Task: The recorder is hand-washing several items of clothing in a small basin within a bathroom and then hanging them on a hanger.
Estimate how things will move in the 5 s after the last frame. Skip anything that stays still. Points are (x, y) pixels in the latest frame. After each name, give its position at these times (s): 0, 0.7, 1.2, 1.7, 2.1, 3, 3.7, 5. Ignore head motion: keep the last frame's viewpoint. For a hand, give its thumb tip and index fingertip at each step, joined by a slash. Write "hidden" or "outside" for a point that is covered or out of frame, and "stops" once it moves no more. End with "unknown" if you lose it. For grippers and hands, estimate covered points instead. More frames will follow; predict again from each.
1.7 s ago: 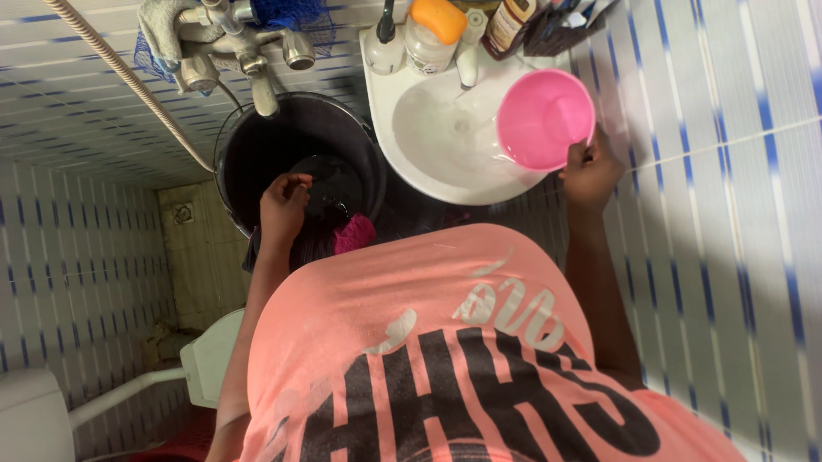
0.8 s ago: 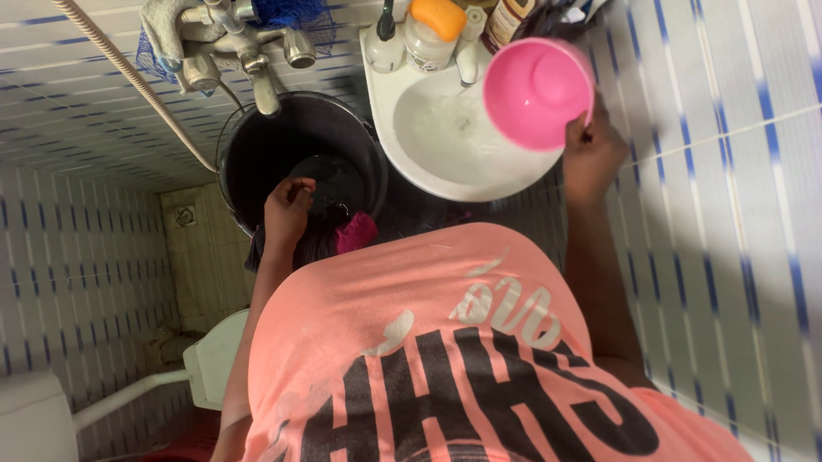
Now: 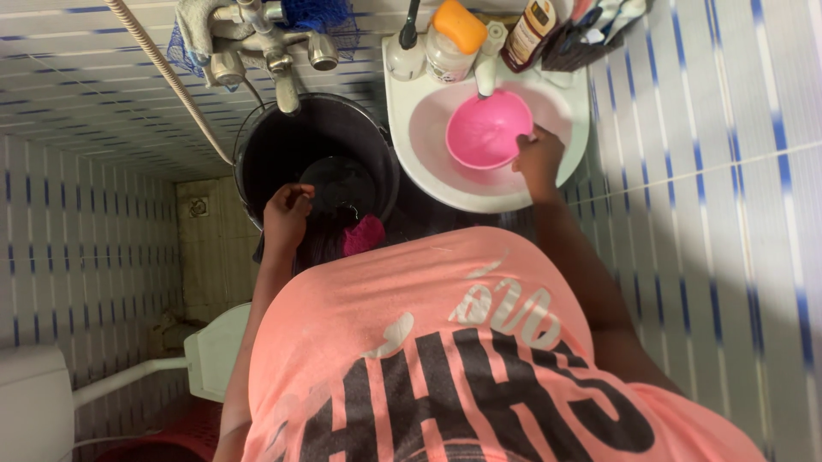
pink plastic bowl: (489, 130) (506, 132) (473, 144) (473, 125) (473, 125) (467, 126) (527, 101) (489, 160)
left hand: (304, 194)/(310, 190) (314, 193)/(319, 187) (314, 194)/(318, 190) (310, 202)/(315, 195) (300, 208)/(305, 201) (309, 206)/(313, 200) (308, 198)/(313, 192) (307, 277)/(308, 268)
right hand: (521, 137)/(526, 123) (517, 162)/(525, 173) (510, 151)/(509, 155) (505, 75)/(504, 44) (488, 42)/(494, 18) (499, 127)/(511, 131) (521, 145)/(536, 141) (484, 128)/(495, 117)

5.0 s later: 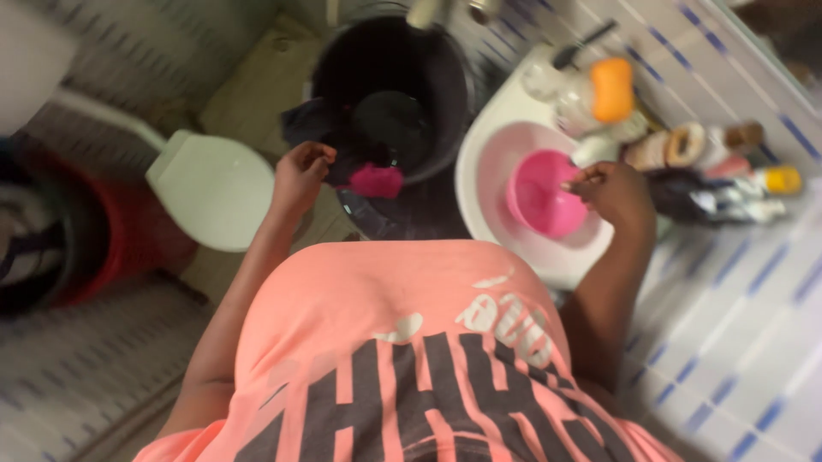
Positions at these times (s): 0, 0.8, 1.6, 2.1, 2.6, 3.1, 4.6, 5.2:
blue plastic hanger: hidden hidden hidden hidden hidden hidden (164, 52) (227, 55)
brown underwear: hidden hidden hidden outside outside hidden (190, 105) (252, 129)
left hand: (324, 160)/(332, 154) (179, 208)/(188, 200) (134, 208)/(140, 200) (149, 222)/(152, 215) (171, 233)/(173, 226) (168, 226)/(171, 219) (78, 123)/(77, 116) (145, 107)/(140, 104)
right hand: (563, 187)/(578, 187) (379, 134)/(387, 133) outside unknown

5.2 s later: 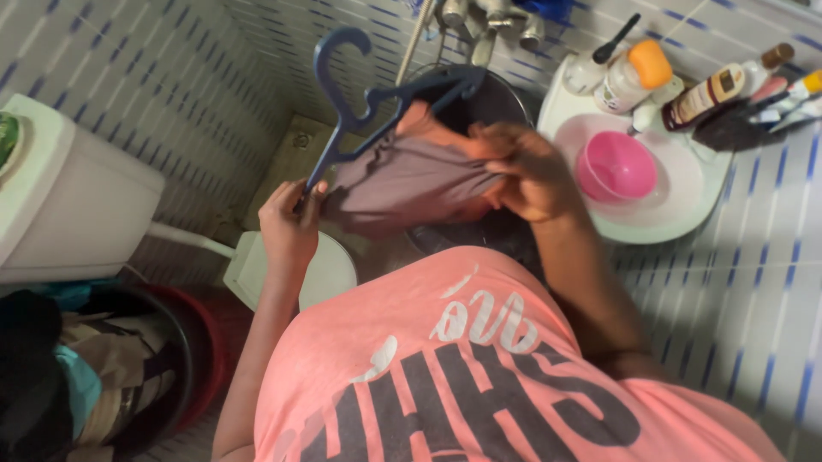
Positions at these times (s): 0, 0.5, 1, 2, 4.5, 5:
blue plastic hanger: (383, 118) (379, 93) (419, 96) (357, 156) (402, 132) (366, 105)
brown underwear: (417, 176) (789, 154) (798, 134) (611, 193) stops
black underwear: hidden (424, 169) (424, 169) (443, 140) (458, 109) (436, 126)
left hand: (323, 185)/(314, 184) (336, 165)/(331, 163) (373, 164)/(371, 165) (345, 237)/(339, 234) (345, 169)/(346, 186) (332, 154)/(339, 172)
right hand: (497, 164)/(487, 144) outside outside (455, 133)/(449, 133) outside (418, 109)/(419, 91)

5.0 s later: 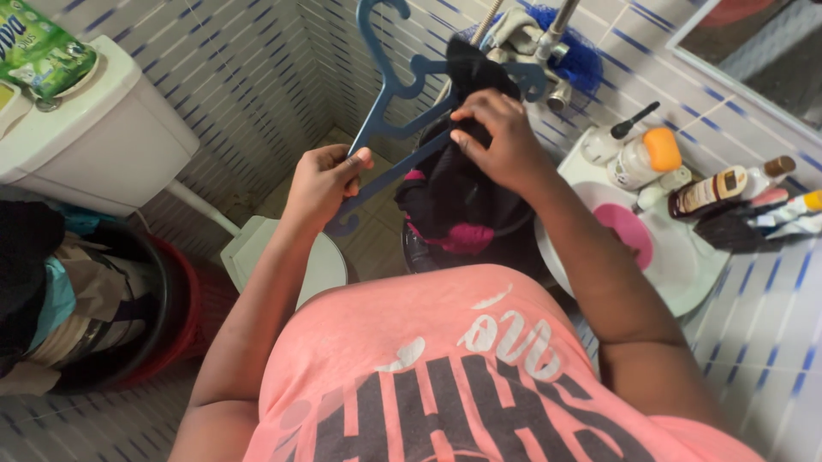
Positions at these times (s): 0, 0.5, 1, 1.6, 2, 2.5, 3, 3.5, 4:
blue plastic hanger: (411, 118) (429, 119) (428, 116) (423, 113) (408, 116) (416, 137) (404, 117) (411, 124) (423, 128)
black underwear: (469, 154) (482, 169) (479, 150) (481, 127) (472, 153) (485, 164) (481, 171) (486, 153) (463, 141)
left hand: (366, 152)/(367, 170) (371, 155)/(372, 171) (378, 153)/(380, 173) (380, 153)/(382, 173) (371, 158)/(371, 175) (378, 167)/(377, 187) (370, 154)/(370, 174) (377, 158)/(375, 178) (385, 162)/(384, 181)
right hand: (457, 135)/(462, 120) (477, 143)/(463, 125) (491, 135)/(508, 133) (442, 180)/(468, 154) (516, 136)/(518, 125) (473, 116)/(467, 103) (469, 139)/(488, 149) (486, 115)/(488, 110) (435, 193)/(420, 178)

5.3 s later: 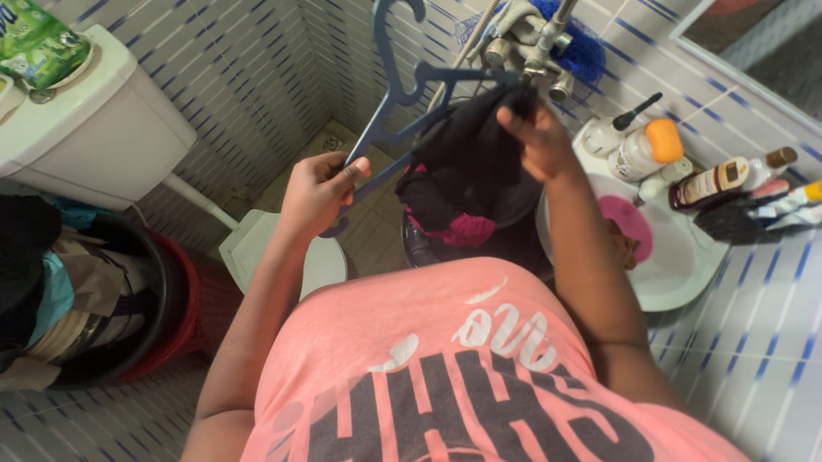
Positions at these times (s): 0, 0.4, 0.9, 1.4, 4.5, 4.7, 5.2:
blue plastic hanger: (411, 118) (419, 125) (402, 111) (357, 132) (394, 91) (398, 97) (405, 90)
black underwear: (478, 144) (479, 150) (471, 137) (409, 135) hidden hidden (487, 67)
black underwear: (424, 199) (424, 199) (424, 199) (432, 193) (460, 66) (458, 87) (440, 120)
left hand: (364, 161)/(364, 175) (375, 166)/(376, 185) (359, 166)/(353, 179) (323, 191)/(319, 202) (372, 133)/(380, 140) stops
right hand: (505, 112)/(500, 99) (500, 100)/(494, 99) (511, 137)/(511, 131) (452, 202)/(458, 198) (432, 29)/(456, 32) (420, 51)/(443, 57) (424, 120)/(423, 114)

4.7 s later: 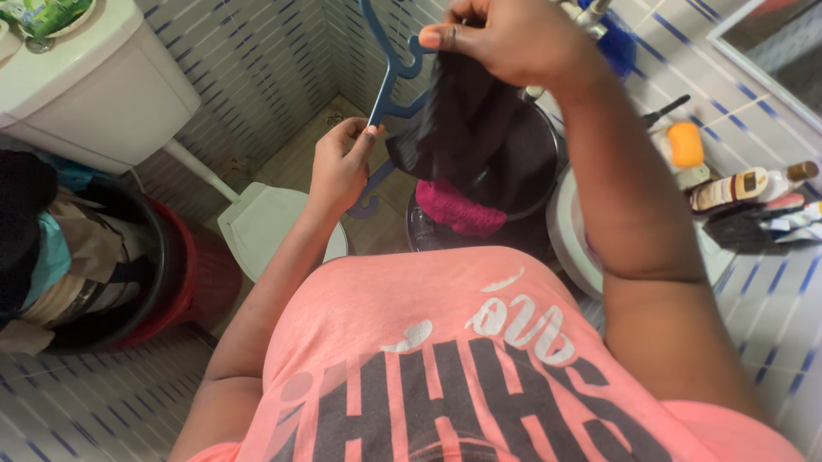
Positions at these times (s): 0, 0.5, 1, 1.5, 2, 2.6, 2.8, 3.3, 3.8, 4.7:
blue plastic hanger: (401, 90) (409, 82) (416, 85) (408, 68) (415, 81) (416, 81) (424, 87) (429, 90) (409, 60) (408, 61)
black underwear: hidden (500, 63) (494, 76) (499, 77) (504, 78) (481, 93) (490, 99) (492, 101) (476, 64) (470, 54)
black underwear: (460, 118) (439, 147) (433, 155) (436, 129) (427, 153) (405, 139) (398, 141) (411, 136) (402, 147) (409, 145)
left hand: (373, 127)/(381, 135) (376, 132)/(382, 131) (380, 128)/(384, 129) (382, 126)/(385, 128) (382, 128)/(387, 132) (380, 130)/(382, 134) (382, 130)/(383, 126) (391, 134)/(390, 128) (379, 118)/(382, 113) (373, 119)/(382, 117)
right hand: (427, 44)/(452, 51) (427, 122)/(426, 113) (429, 157)/(427, 112) (431, 108)/(440, 96) (420, 117)/(424, 103) (415, 157)/(407, 144) (402, 174)/(396, 165) (408, 175)/(401, 175) (409, 152)/(405, 127) (440, 141)/(447, 132)

